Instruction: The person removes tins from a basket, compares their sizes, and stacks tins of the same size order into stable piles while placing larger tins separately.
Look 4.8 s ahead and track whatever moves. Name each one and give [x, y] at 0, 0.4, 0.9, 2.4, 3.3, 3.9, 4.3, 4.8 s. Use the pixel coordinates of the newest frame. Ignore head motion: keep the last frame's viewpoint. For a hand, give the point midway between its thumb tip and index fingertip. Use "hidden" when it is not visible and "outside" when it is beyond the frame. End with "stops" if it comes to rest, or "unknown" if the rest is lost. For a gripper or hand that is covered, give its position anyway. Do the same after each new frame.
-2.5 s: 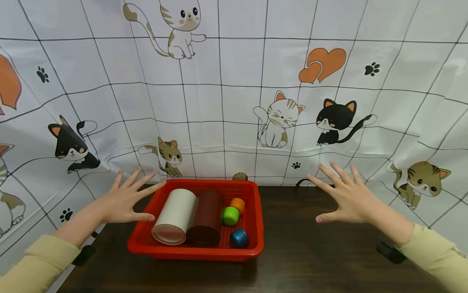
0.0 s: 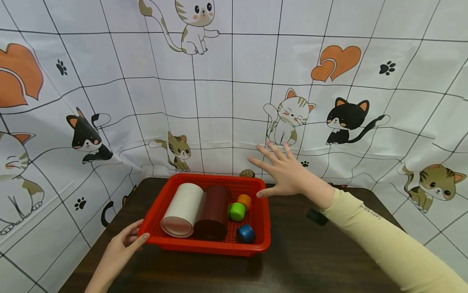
right hand: [250, 176] [240, 178] [236, 186] [232, 202] [234, 210] [234, 210] [234, 205] [235, 204]

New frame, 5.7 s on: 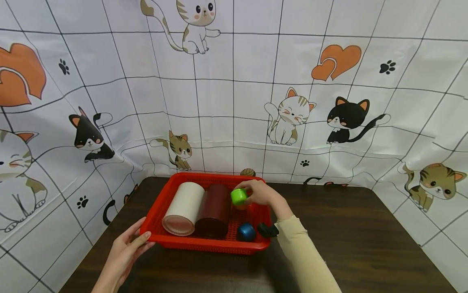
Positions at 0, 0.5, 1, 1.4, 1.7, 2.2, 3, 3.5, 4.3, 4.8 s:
small green round tin: [238, 197] [240, 191] [242, 184] [244, 182] [247, 181] [252, 180] [273, 182] [284, 189] [290, 210] [288, 223]
right hand: [236, 197] [238, 190] [239, 183] [239, 181] [241, 178] [248, 176] [268, 180] [279, 187] [286, 209] [284, 220]

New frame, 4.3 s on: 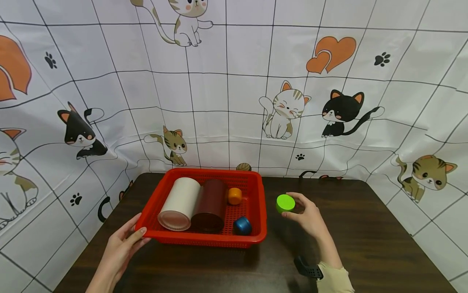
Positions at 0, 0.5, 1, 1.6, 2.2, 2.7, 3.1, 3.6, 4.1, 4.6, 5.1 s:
small green round tin: [285, 204] [283, 216] [282, 223] [283, 227] stops
right hand: [281, 203] [279, 214] [278, 221] [278, 225] [278, 227] [278, 228] [279, 227] [279, 228] [279, 228] [281, 224] [281, 207]

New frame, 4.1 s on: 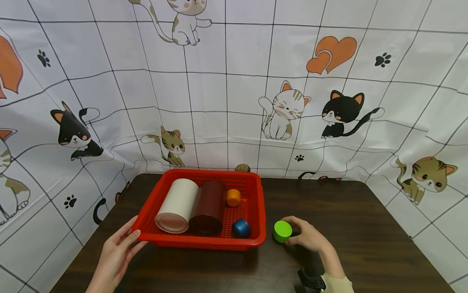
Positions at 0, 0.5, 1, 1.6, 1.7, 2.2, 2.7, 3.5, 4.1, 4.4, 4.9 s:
right hand: [278, 230] [281, 226] [280, 208] [268, 182] [265, 180] [248, 175] [233, 178] [228, 184] [228, 191] [228, 194] [229, 195]

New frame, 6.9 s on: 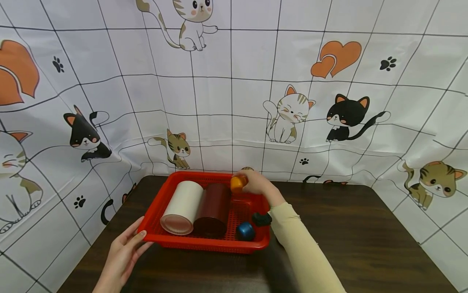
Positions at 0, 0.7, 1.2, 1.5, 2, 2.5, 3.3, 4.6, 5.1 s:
small orange round tin: [238, 183] [240, 179] [243, 177] [244, 176] [247, 177] [257, 179] [276, 188] [287, 204] [289, 213]
right hand: [235, 183] [239, 179] [238, 176] [239, 175] [243, 175] [254, 177] [272, 188] [281, 203] [283, 211]

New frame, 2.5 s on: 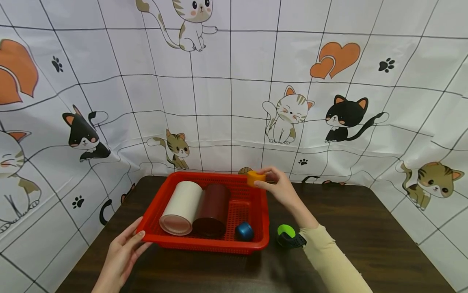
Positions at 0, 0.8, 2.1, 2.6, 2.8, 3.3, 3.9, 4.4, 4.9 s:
small orange round tin: [256, 179] [275, 188] [286, 204] [288, 214] [288, 217] [288, 223] [288, 227] stops
right hand: [253, 177] [271, 188] [280, 203] [282, 212] [282, 215] [282, 221] [283, 225] stops

